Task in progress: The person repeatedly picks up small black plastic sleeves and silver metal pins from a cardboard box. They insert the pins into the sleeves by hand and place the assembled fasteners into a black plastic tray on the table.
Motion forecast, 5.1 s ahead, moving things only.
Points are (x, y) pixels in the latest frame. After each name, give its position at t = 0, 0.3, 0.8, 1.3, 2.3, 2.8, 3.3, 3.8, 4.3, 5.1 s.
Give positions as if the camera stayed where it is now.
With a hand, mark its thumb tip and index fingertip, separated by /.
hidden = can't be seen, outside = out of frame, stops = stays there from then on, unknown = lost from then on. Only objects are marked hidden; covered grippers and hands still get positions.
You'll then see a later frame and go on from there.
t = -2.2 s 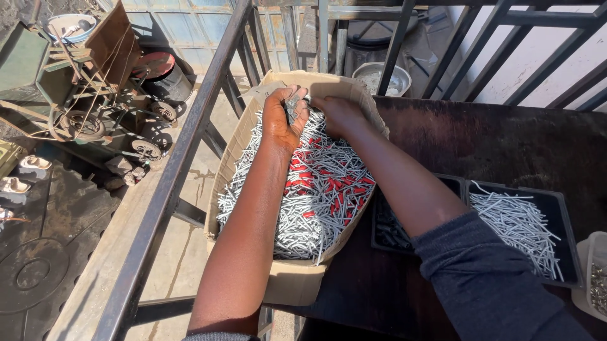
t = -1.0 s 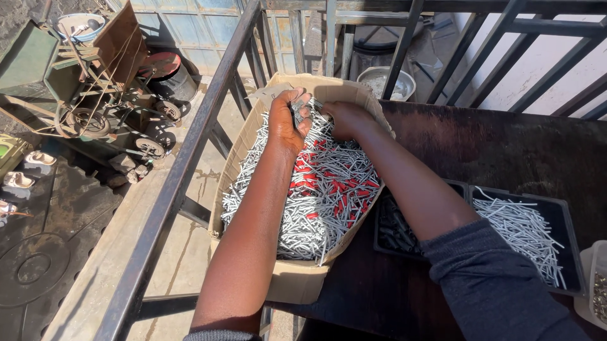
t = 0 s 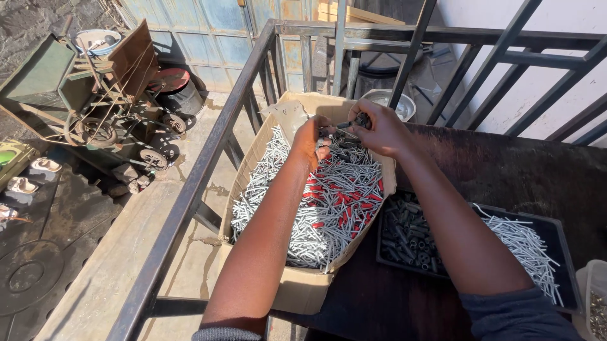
handful of black plastic sleeves: (323, 136) (340, 149) (342, 153) (381, 160) hidden hidden hidden hidden hidden hidden
few black plastic sleeves: (358, 121) (348, 141) hidden hidden hidden hidden hidden hidden hidden hidden
left hand: (328, 120)/(330, 124) (350, 126)/(355, 138) (351, 134)/(356, 147) (404, 130)/(397, 150) (450, 268)/(432, 209) (446, 258)/(442, 226) (450, 265)/(435, 211) (440, 240)/(445, 210) (456, 255)/(447, 213) (320, 128)/(326, 121)
right hand: (354, 131)/(352, 121) (351, 146)/(337, 122) (396, 151)/(393, 132) (481, 218)/(479, 206) (456, 239)/(452, 228) (476, 232)/(464, 217) (464, 252)/(453, 231) (439, 256)/(440, 223) (445, 269)/(455, 233) (389, 148)/(378, 137)

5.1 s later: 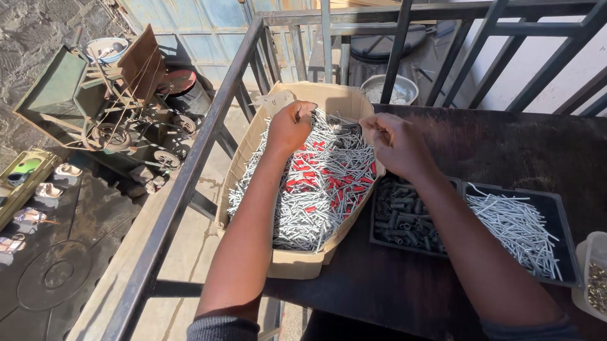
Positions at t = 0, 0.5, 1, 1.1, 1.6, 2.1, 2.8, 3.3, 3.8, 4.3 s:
handful of black plastic sleeves: hidden hidden (312, 118) (316, 115) (319, 130) (310, 135) (310, 133) (310, 130) (304, 130) (302, 125)
left hand: (307, 115)/(313, 108) (307, 118)/(315, 112) (315, 121)/(318, 119) (318, 124)/(321, 120) (324, 120)/(327, 118) (316, 115)/(319, 119) (313, 119)/(318, 116) (305, 105)/(320, 118) (310, 116)/(315, 113) (299, 105)/(304, 113)
right hand: (373, 130)/(363, 120) (341, 136)/(339, 132) (333, 128)/(331, 122) (333, 123)/(333, 113) (344, 131)/(339, 120) (342, 136)/(337, 128) (338, 142)/(336, 139) (337, 121)/(335, 114) (351, 110)/(339, 101) (339, 128)/(331, 126)

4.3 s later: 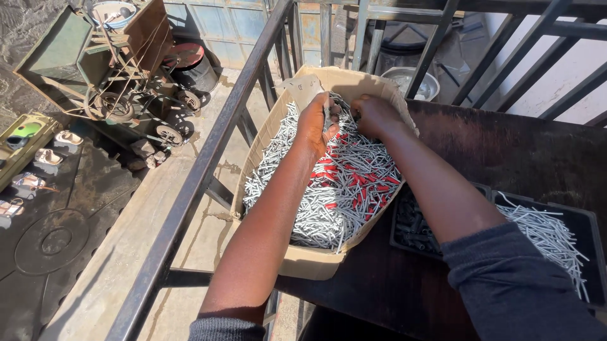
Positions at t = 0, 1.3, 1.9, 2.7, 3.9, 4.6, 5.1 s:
handful of black plastic sleeves: (329, 116) (330, 120) (342, 132) (343, 124) (335, 119) (345, 118) (438, 162)
left hand: (328, 94)/(332, 103) (330, 93)/(340, 104) (349, 112)/(353, 119) (353, 105)/(354, 115) (338, 94)/(343, 101) (344, 93)/(355, 101) (434, 122)/(461, 119)
right hand: (364, 122)/(355, 119) (357, 102)/(358, 98) (357, 118)/(350, 113) (375, 103)/(376, 101) (371, 132)/(367, 125) (386, 109)/(385, 97) (455, 149)/(435, 136)

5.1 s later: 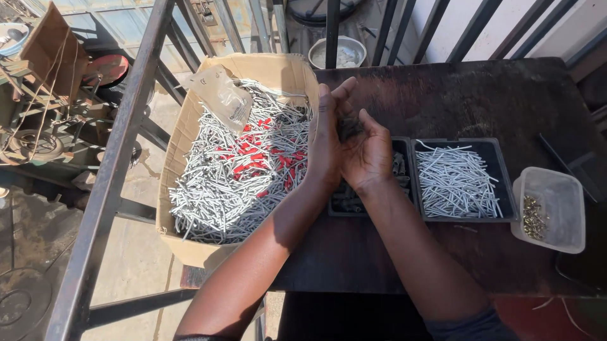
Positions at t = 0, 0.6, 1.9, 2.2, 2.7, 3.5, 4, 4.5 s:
left hand: (322, 89)/(352, 80) (391, 180)/(382, 149) (281, 107)/(296, 95) (296, 119)/(295, 124) (278, 104)/(278, 107) (267, 88)/(276, 78) (276, 114)/(285, 96) (264, 86)/(270, 81)
right hand: (364, 110)/(344, 101) (420, 152)/(397, 138) (395, 161)/(397, 144) (370, 142)/(367, 126) (299, 116)/(297, 110) (298, 115)/(301, 109) (300, 114)/(297, 110) (283, 93)/(278, 84)

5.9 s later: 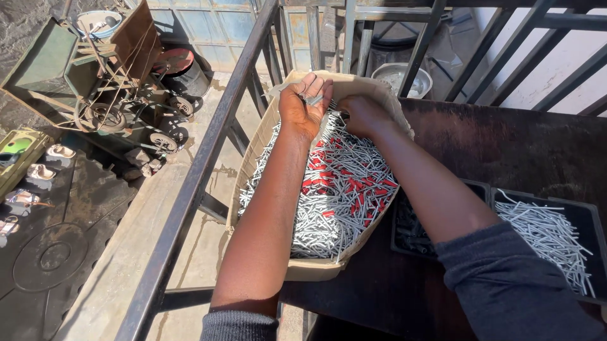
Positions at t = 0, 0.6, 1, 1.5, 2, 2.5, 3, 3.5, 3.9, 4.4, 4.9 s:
handful of black plastic sleeves: (311, 99) (317, 100) (321, 105) (319, 105) (320, 103) (326, 108) (320, 102) stops
left hand: (306, 85)/(314, 76) (313, 88)/(318, 76) (322, 92)/(329, 82) (321, 83)/(328, 85) (316, 82)/(327, 84) (319, 81)/(335, 88) (321, 91)/(327, 82) stops
right hand: (347, 122)/(340, 117) (344, 124)/(340, 114) (341, 116)/(345, 102) (363, 119)/(355, 113) (355, 127)/(351, 125) (350, 96)/(354, 81) (353, 115)/(343, 105) (343, 121)/(333, 121) (341, 125)/(332, 119) (343, 129)/(339, 122) (342, 131)/(342, 127)

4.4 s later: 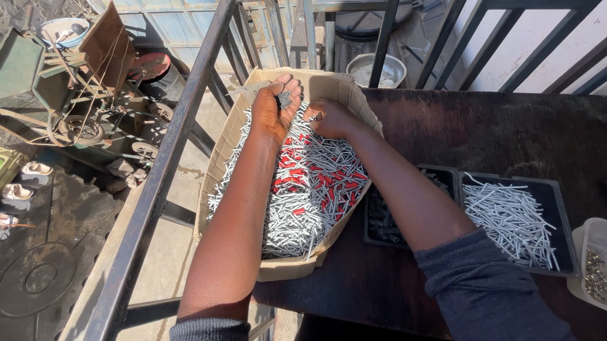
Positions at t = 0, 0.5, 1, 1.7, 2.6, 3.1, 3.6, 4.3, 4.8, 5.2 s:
handful of black plastic sleeves: (284, 99) (284, 98) (284, 98) (297, 111) (348, 134) (368, 150) (381, 164) (390, 172) (389, 177) (403, 166)
few black plastic sleeves: hidden hidden hidden (325, 100) (388, 122) (443, 152) (502, 195) (467, 194) (484, 202) (505, 209)
left hand: (283, 86)/(289, 76) (284, 86)/(289, 76) (284, 86)/(290, 77) (313, 87)/(311, 92) (379, 126)/(374, 126) (398, 148)/(392, 148) (414, 163)/(409, 163) (422, 171)/(420, 170) (407, 170)/(420, 167) (410, 173)/(424, 161)
right hand: (312, 124)/(308, 118) (310, 126)/(311, 123) (317, 104)/(314, 106) (329, 98)/(329, 89) (387, 129)/(393, 130) (448, 160)/(451, 157) (484, 179)/(474, 169) (438, 181)/(441, 171) (465, 190)/(461, 177) (483, 194)/(480, 184)

